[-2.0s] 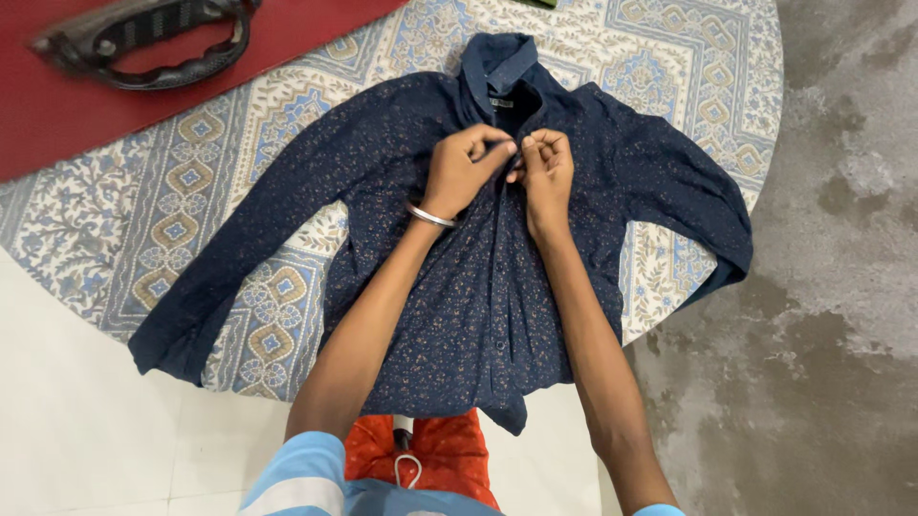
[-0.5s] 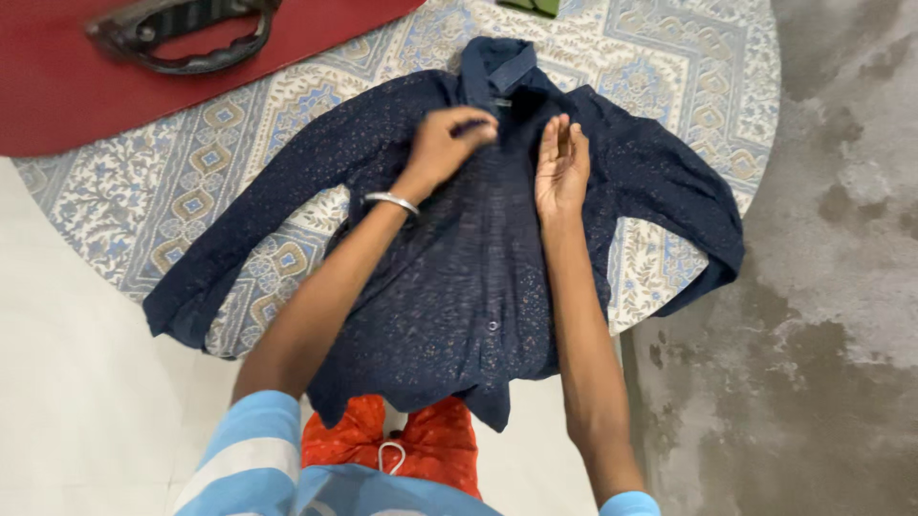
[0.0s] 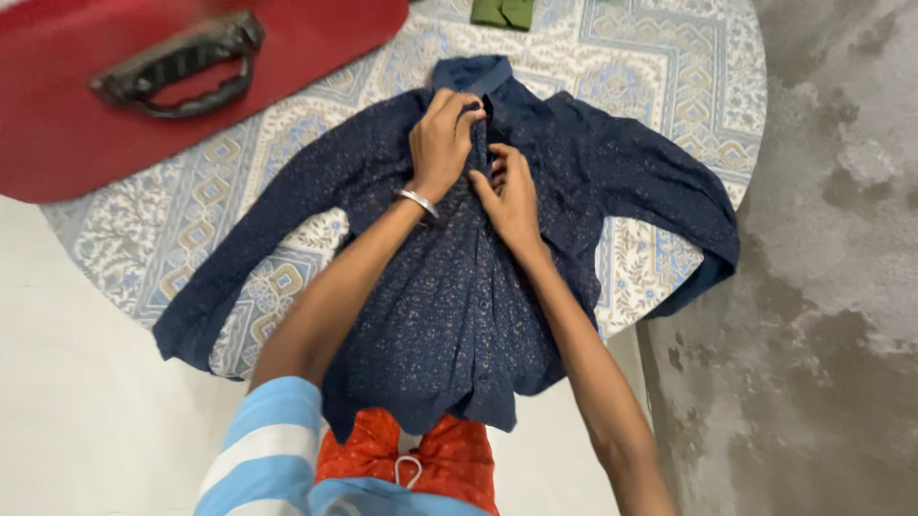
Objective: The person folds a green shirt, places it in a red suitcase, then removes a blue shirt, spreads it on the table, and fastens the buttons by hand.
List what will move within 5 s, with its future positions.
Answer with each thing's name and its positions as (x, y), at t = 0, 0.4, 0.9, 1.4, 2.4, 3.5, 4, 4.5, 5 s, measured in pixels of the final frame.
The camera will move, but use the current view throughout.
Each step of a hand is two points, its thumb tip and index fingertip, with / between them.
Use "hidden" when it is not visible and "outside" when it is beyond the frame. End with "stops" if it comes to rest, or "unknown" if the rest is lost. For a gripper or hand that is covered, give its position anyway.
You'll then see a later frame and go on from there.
left hand: (478, 109)/(476, 103) (460, 108)/(451, 103) (475, 161)/(472, 158) (467, 153)/(458, 144) (473, 162)/(471, 152) (480, 163)/(472, 157) (481, 168)/(476, 161) (470, 156)/(467, 154) (494, 198)/(501, 155)
right hand: (480, 168)/(494, 147) (483, 155)/(489, 130) (483, 162)/(487, 137) (486, 163)/(490, 140) (491, 159)/(504, 134) (497, 156)/(499, 146) (498, 159)/(504, 151) (517, 150)/(528, 146) (530, 145)/(538, 141)

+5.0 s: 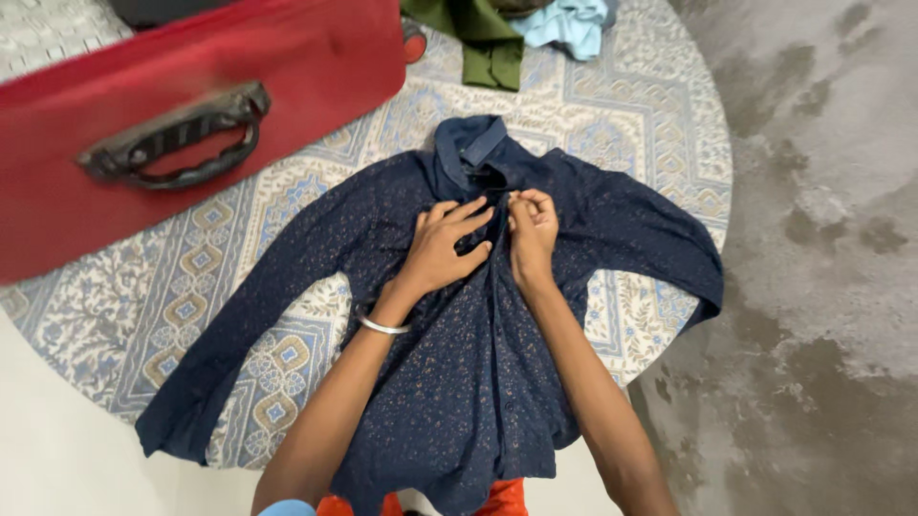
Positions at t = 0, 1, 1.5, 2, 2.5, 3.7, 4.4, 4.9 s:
navy speckled long-sleeve shirt: (466, 301) (465, 328) (462, 320) (462, 316) stops
left hand: (487, 251)/(491, 210) (482, 263)/(482, 262) (477, 272)/(474, 272) (473, 291)/(466, 281) (458, 266)/(452, 260) (451, 237)/(435, 230) (466, 272)/(462, 264) (468, 271)/(465, 265)
right hand: (515, 198)/(522, 194) (490, 272)/(498, 268) (488, 279)/(488, 273) (492, 279)/(483, 276) (526, 255)/(522, 257) (467, 256)/(485, 242) (483, 266)/(492, 262) (474, 274)/(484, 262)

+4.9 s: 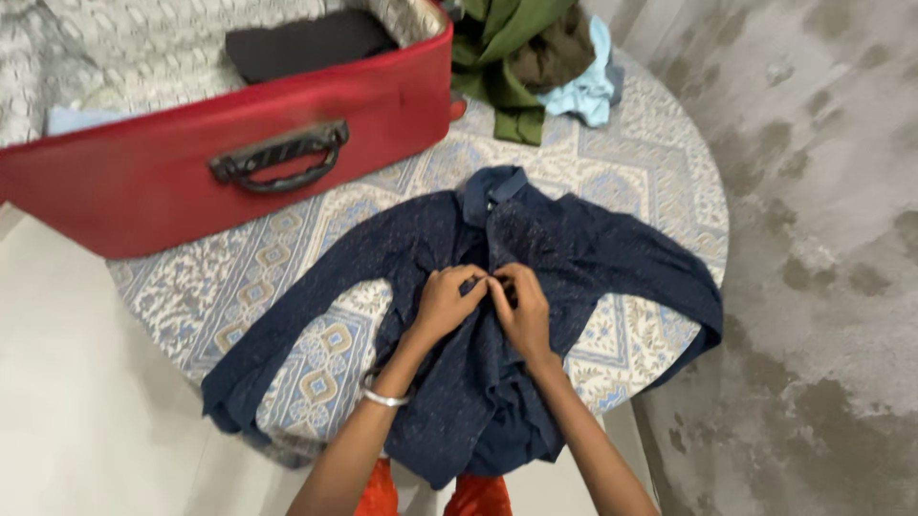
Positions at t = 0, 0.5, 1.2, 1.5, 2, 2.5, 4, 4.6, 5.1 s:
left hand: (488, 280)/(485, 276) (489, 284)/(485, 280) (499, 291)/(500, 282) (443, 258)/(440, 255) (490, 299)/(489, 268) (490, 272)/(484, 265) (488, 285)/(482, 283) (487, 285)/(483, 281) (481, 288)/(477, 285)
right hand: (492, 282)/(501, 272) (503, 282)/(501, 278) (506, 273)/(504, 276) (559, 260)/(555, 263) (545, 260)/(549, 242) (504, 272)/(505, 274) (502, 277)/(502, 277) (496, 280)/(494, 279) (535, 271)/(533, 271)

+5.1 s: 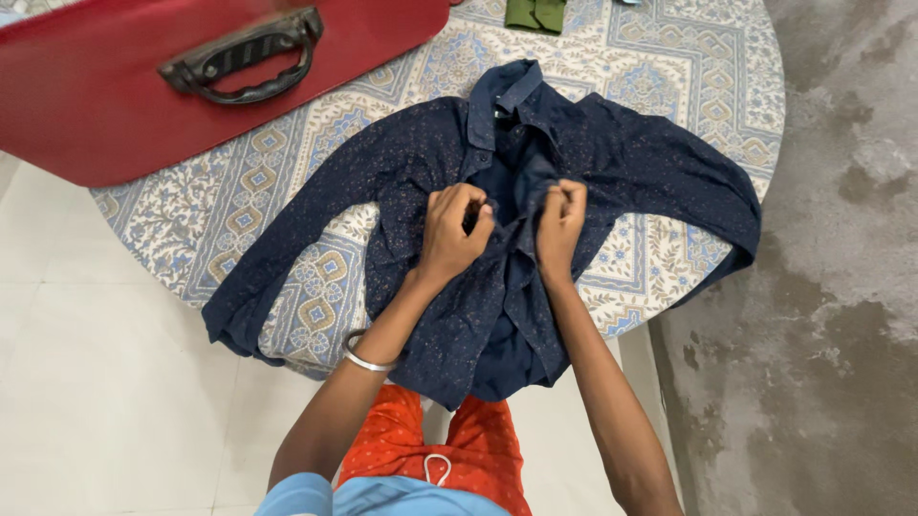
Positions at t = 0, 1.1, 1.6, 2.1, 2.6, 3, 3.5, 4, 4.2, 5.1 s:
navy speckled long-sleeve shirt: (488, 232) (484, 244) (482, 237) (468, 246) (489, 247) (492, 236) stops
left hand: (487, 209)/(483, 206) (262, 368)/(255, 356) (187, 384)/(234, 351) (287, 227)/(294, 220) (500, 173)/(503, 172) (484, 193)/(492, 193) (491, 184)/(487, 169) (498, 189)/(499, 179) (496, 186)/(500, 178) (502, 197)/(494, 167)
right hand: (552, 189)/(551, 189) (517, 195)/(531, 181) (516, 194)/(532, 176) (450, 238)/(441, 228) (554, 181)/(534, 160) (512, 190)/(516, 183) (498, 196)/(504, 171) (509, 194)/(513, 182) (524, 189)/(529, 183) (526, 190)/(522, 185)

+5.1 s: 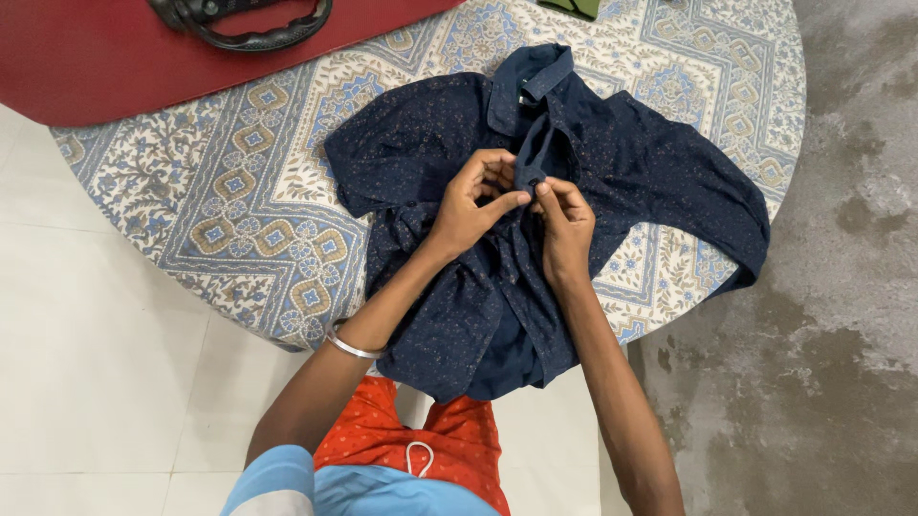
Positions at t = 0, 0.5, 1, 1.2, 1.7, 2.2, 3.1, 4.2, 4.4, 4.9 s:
left hand: (522, 193)/(518, 160) (510, 184)/(517, 161) (513, 186)/(515, 169) (510, 184)/(508, 167) (511, 186)/(505, 177) (515, 196)/(514, 183) (512, 195)/(511, 183) (508, 193)/(505, 188) (515, 198)/(508, 192) (513, 204)/(512, 196)
right hand: (544, 188)/(540, 182) (522, 198)/(517, 185) (528, 196)/(531, 188) (529, 192)/(532, 186) (528, 193)/(533, 188) (528, 195)/(535, 199) (516, 202)/(521, 203) (518, 208)/(521, 202) (526, 201)/(528, 194) (525, 202)/(534, 196)

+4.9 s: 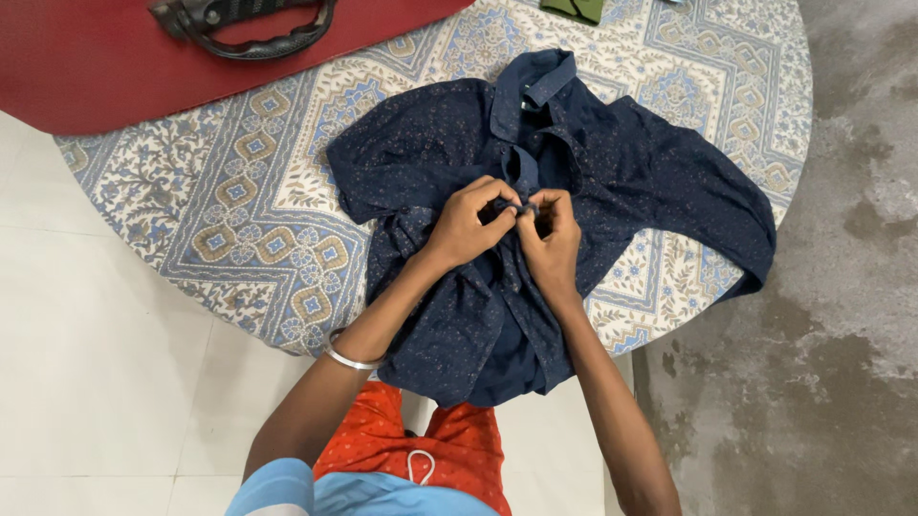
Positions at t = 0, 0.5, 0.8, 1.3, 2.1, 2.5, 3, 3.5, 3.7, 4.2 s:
navy speckled long-sleeve shirt: (505, 229) (505, 231) (498, 231) (505, 236) (507, 238) (508, 234) (493, 244) (498, 234) (499, 236) (499, 243)
left hand: (513, 212)/(512, 203) (468, 191)/(470, 194) (373, 124)/(354, 109) (535, 260)/(536, 229) (535, 262)/(537, 232) (536, 260)/(535, 227) (531, 254)/(531, 217) (498, 211)/(463, 160) (494, 212)/(456, 159) (501, 216)/(465, 169)
right hand: (525, 209)/(534, 203) (504, 220)/(506, 186) (498, 214)/(517, 167) (700, 233)/(742, 220) (757, 267)/(719, 258) (721, 349)/(748, 349) (729, 275)/(682, 247) (539, 210)/(546, 182) (526, 217)/(534, 193) (549, 227)/(554, 220)

